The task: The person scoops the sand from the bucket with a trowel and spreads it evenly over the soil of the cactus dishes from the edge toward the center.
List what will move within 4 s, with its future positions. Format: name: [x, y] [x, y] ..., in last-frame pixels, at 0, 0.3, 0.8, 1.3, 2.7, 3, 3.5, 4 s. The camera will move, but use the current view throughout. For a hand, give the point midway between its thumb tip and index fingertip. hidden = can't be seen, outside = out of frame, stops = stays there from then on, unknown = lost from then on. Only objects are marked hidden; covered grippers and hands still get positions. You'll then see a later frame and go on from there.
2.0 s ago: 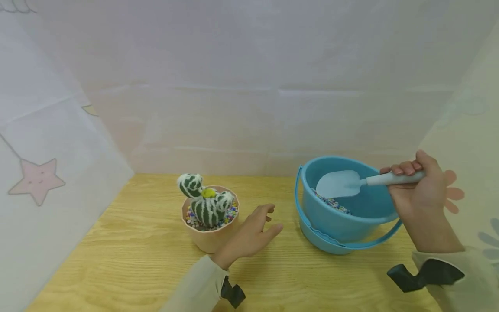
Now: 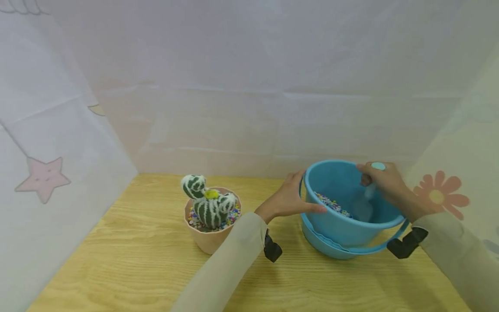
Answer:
light blue plastic trowel: [368, 196] [360, 198] [351, 197] [352, 194] [348, 188] [355, 187] [362, 185] [363, 187]
right hand: [371, 174] [361, 176] [357, 171] [363, 166] [399, 164] [408, 165] [419, 165] [423, 166]

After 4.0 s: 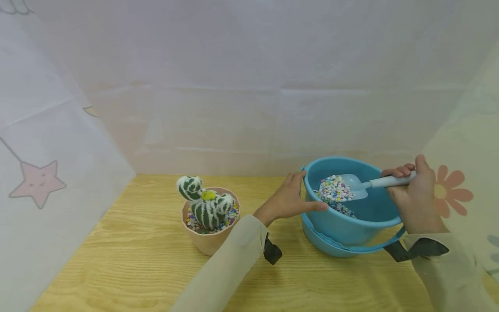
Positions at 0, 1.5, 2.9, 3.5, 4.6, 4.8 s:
light blue plastic trowel: [366, 185] [361, 187] [354, 180] [345, 181] [327, 180] [322, 180]
left hand: [322, 188] [321, 187] [309, 185] [298, 185] [290, 197] [290, 199]
right hand: [428, 162] [426, 168] [422, 165] [409, 167] [388, 165] [384, 165]

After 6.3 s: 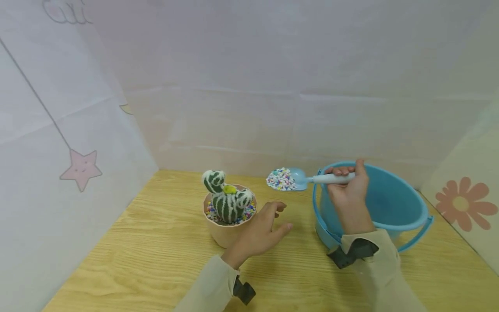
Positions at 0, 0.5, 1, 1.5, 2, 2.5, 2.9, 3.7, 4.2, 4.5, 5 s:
light blue plastic trowel: [310, 179] [300, 180] [292, 181] [291, 182] [286, 190] [286, 195] [287, 196] stops
left hand: [295, 215] [287, 220] [283, 220] [286, 220] [285, 223] [279, 230] [262, 233] [229, 224] [211, 212] stops
right hand: [365, 165] [355, 164] [344, 162] [340, 161] [332, 168] [331, 173] stops

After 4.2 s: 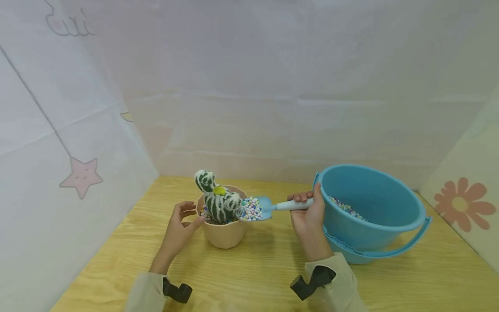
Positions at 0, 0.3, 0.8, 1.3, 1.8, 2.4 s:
left hand: [203, 210] [204, 208] [205, 211] [208, 211] [209, 219] [210, 216]

